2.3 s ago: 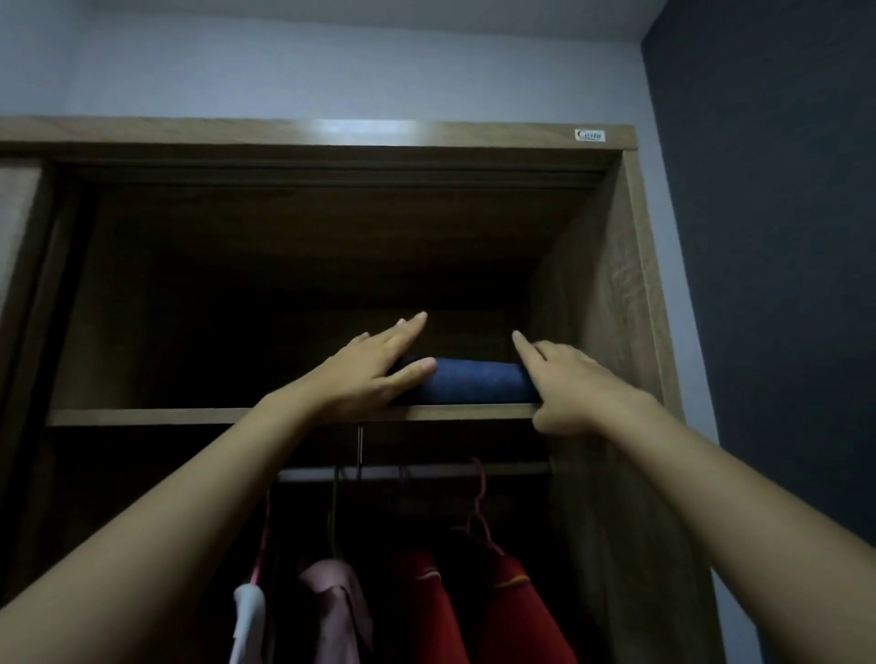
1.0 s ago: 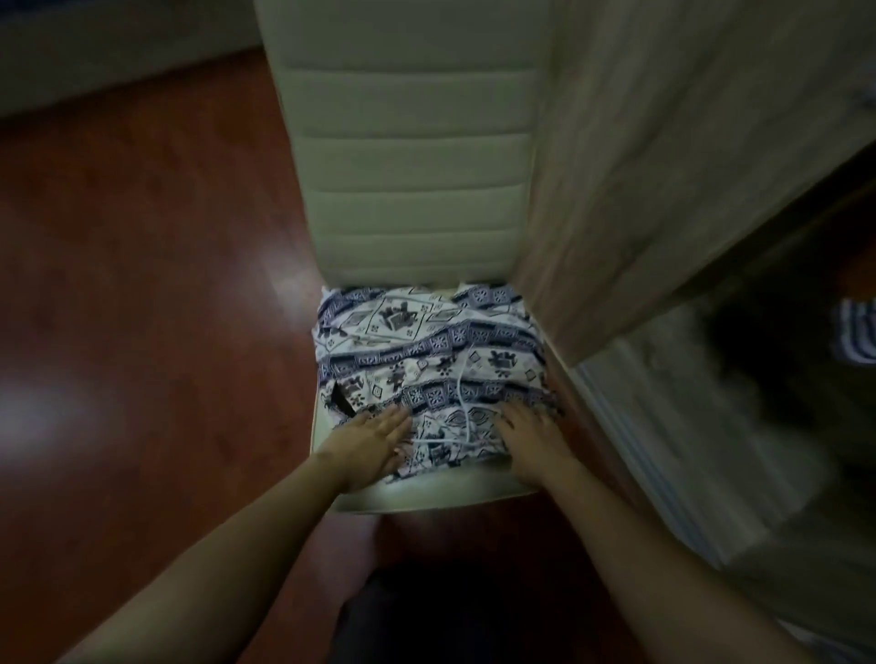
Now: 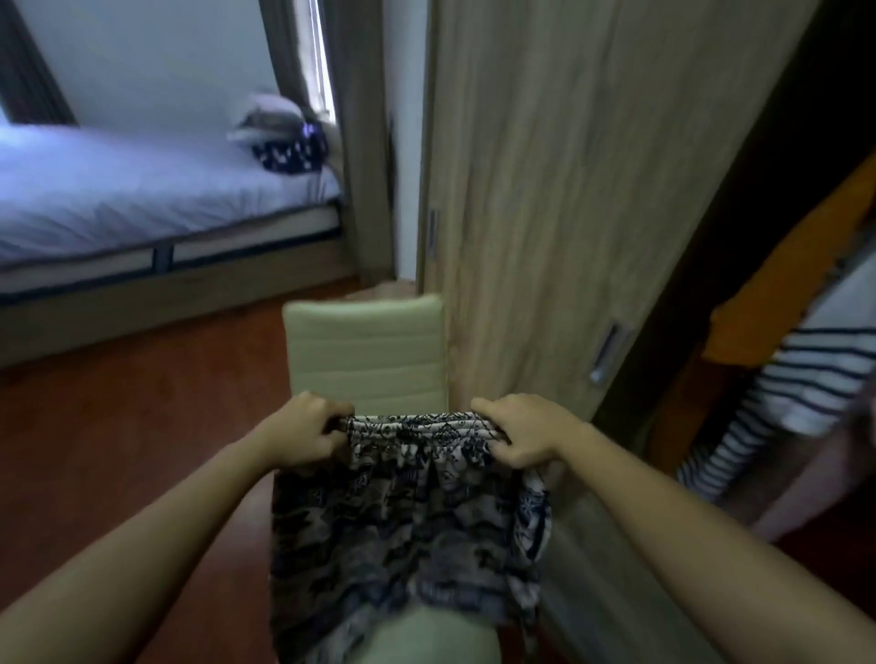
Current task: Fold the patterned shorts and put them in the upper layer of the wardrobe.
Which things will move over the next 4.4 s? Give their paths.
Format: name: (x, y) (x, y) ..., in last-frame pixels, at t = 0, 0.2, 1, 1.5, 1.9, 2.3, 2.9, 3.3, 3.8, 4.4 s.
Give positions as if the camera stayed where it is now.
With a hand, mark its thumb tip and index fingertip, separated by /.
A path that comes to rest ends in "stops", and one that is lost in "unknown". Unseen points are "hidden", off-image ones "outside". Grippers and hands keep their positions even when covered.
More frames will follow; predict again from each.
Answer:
elephant-patterned shorts: (408, 520) (418, 458) (414, 380) (413, 400) (380, 390) (350, 413) (380, 418) (370, 418) (303, 429) (355, 623)
left hand: (337, 436)/(331, 434) (323, 340)/(329, 343) (322, 181)/(339, 197) (428, 193)/(432, 208) (337, 200)/(376, 185) (271, 237)/(308, 213) (317, 248)/(342, 208) (399, 168)/(365, 147) (94, 309)/(90, 283) (235, 584)/(216, 598)
right hand: (493, 447)/(488, 425) (508, 353)/(499, 318) (509, 190)/(498, 202) (493, 138)/(407, 202) (405, 249)/(403, 180) (429, 274)/(448, 222) (424, 240)/(437, 158) (426, 362)/(459, 269) (462, 459)/(461, 466) (434, 548)/(446, 551)

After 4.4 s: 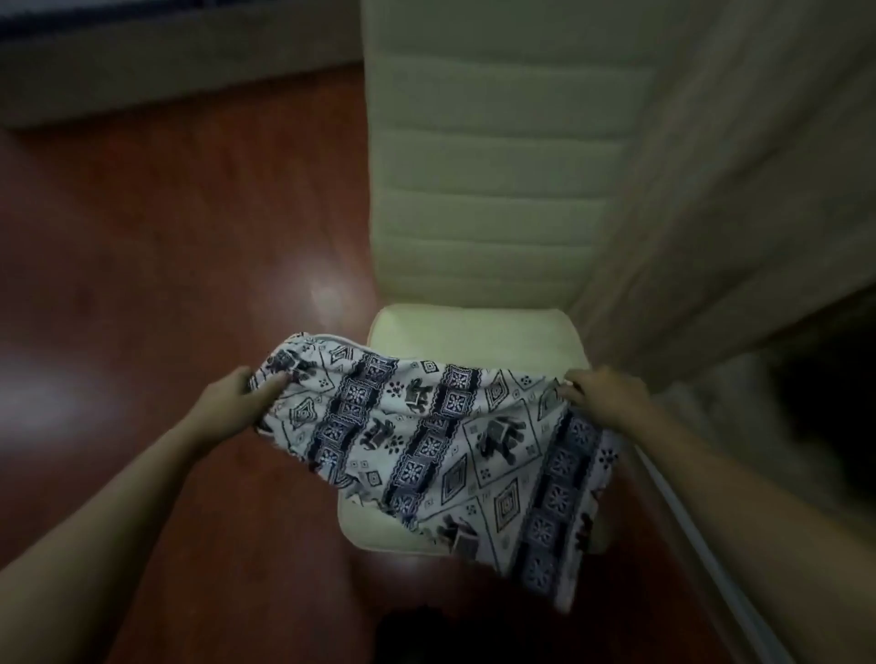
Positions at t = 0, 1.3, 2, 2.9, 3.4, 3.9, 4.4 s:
elephant-patterned shorts: (438, 445) (439, 408) (438, 409) (437, 417) (435, 414) stops
left hand: (290, 373)/(269, 384) (303, 380)/(288, 392) (302, 385)/(286, 397) (317, 397)/(291, 394) (314, 400)/(296, 390) (318, 398)/(302, 386) (319, 378)/(296, 373)
right hand: (559, 385)/(574, 392) (580, 449)/(587, 464) (567, 513)/(558, 492) (548, 499)/(544, 463) (553, 349)/(562, 342) (523, 365)/(530, 345) (496, 414)/(514, 377)

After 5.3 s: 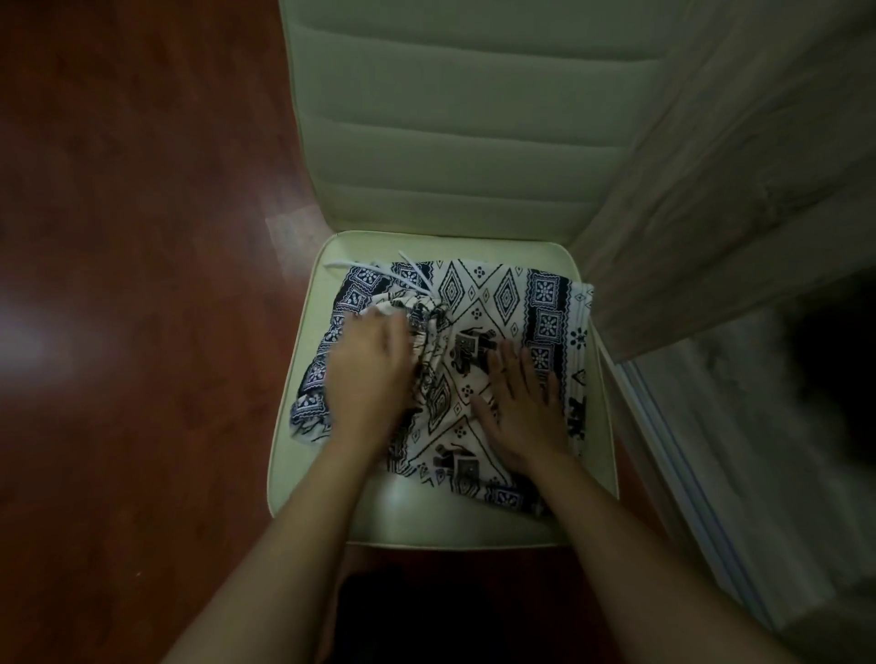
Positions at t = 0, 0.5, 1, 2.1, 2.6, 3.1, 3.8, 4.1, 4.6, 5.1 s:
elephant-patterned shorts: (445, 376) (447, 375) (429, 337) (435, 335) (575, 113) hidden hidden hidden hidden hidden
left hand: (389, 312)/(377, 312) (382, 274)/(374, 250) (417, 412)/(438, 378) (370, 304)/(338, 309) outside/(376, 19) unknown
right hand: (475, 394)/(496, 345) (530, 327)/(484, 364) (538, 309)/(505, 323) (488, 343)/(509, 349) outside/(868, 87) unknown

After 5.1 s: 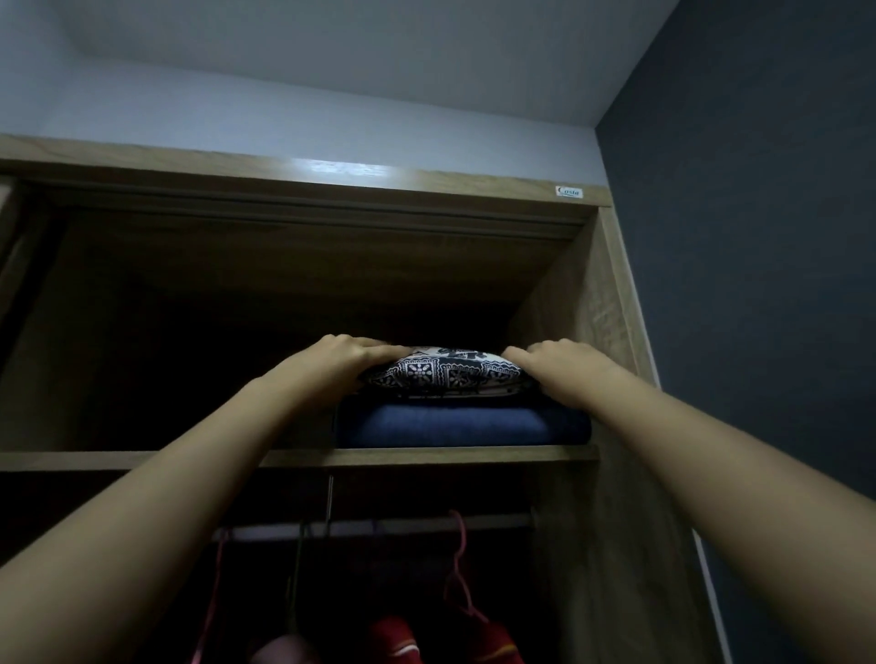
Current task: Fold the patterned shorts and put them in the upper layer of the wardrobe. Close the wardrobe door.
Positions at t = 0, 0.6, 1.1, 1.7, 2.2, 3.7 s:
wooden sliding wardrobe door: (6, 219) (6, 219) (6, 219) (6, 219) hidden outside
left hand: (370, 379)/(415, 342) (422, 363)/(425, 353) (393, 333)/(394, 326) outside outside outside
right hand: (532, 373)/(507, 353) (486, 369)/(490, 376) (487, 386)/(500, 355) outside unknown

